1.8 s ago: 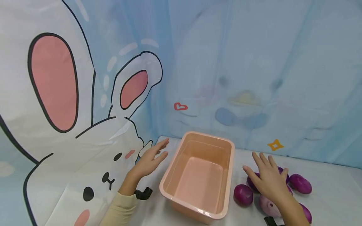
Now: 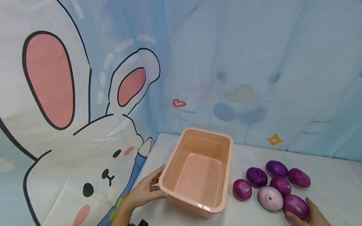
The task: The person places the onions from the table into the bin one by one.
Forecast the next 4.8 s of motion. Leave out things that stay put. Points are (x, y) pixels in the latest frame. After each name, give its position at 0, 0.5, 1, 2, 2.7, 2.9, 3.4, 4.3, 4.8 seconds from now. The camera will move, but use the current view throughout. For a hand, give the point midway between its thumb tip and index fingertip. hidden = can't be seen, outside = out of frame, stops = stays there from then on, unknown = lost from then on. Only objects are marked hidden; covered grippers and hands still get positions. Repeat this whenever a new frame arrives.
magenta onion: (296, 207) (292, 206) (289, 195) (280, 160) (210, 149) (191, 172) stops

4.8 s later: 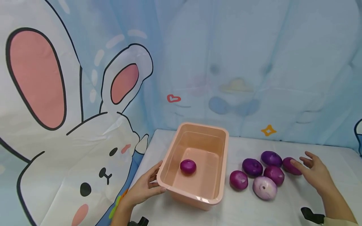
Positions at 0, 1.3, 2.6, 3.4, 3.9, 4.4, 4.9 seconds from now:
magenta onion: (292, 166) (289, 165) (239, 132) (205, 133) (180, 176) stops
right hand: (307, 154) (298, 158) (250, 124) (215, 126) (218, 123) (228, 121) (248, 127)

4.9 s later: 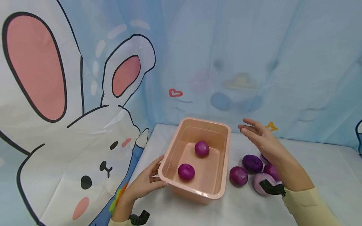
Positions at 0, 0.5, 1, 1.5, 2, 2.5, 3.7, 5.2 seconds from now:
purple and white onion: (264, 184) (264, 184) (264, 184) (259, 194) (255, 193) (258, 191) (273, 159) (202, 122)
right hand: (251, 124) (262, 143) (264, 164) (262, 185) (258, 185) (263, 182) (280, 151) (209, 118)

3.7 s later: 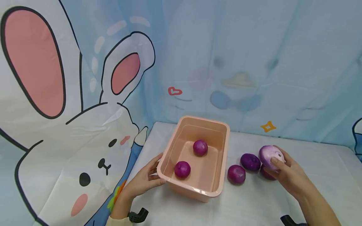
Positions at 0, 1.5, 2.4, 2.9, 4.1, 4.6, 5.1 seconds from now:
purple and white onion: (271, 158) (201, 121) (193, 163) stops
right hand: (278, 150) (209, 116) (210, 115) (224, 112) (275, 134) (279, 155) (276, 160)

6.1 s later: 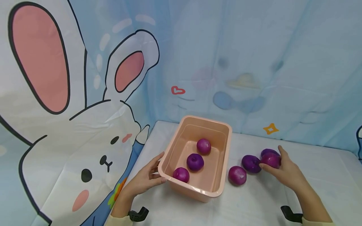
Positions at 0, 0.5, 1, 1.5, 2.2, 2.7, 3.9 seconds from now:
magenta onion: (271, 162) (270, 147) (265, 135) (235, 120) (194, 123) (186, 157) (186, 157)
right hand: (278, 153) (280, 139) (274, 129) (244, 113) (202, 117) (197, 121) (240, 106)

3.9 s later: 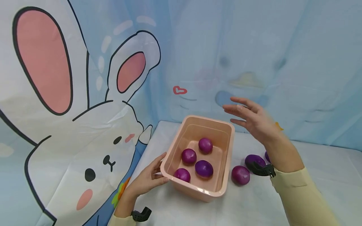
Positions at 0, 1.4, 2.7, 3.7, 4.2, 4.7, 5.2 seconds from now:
purple and white onion: (270, 157) (270, 157) (274, 153) (287, 124) (275, 116) (240, 108) (196, 116)
right hand: (241, 105) (282, 134) (279, 149) (297, 120) (286, 113) (249, 104) (203, 112)

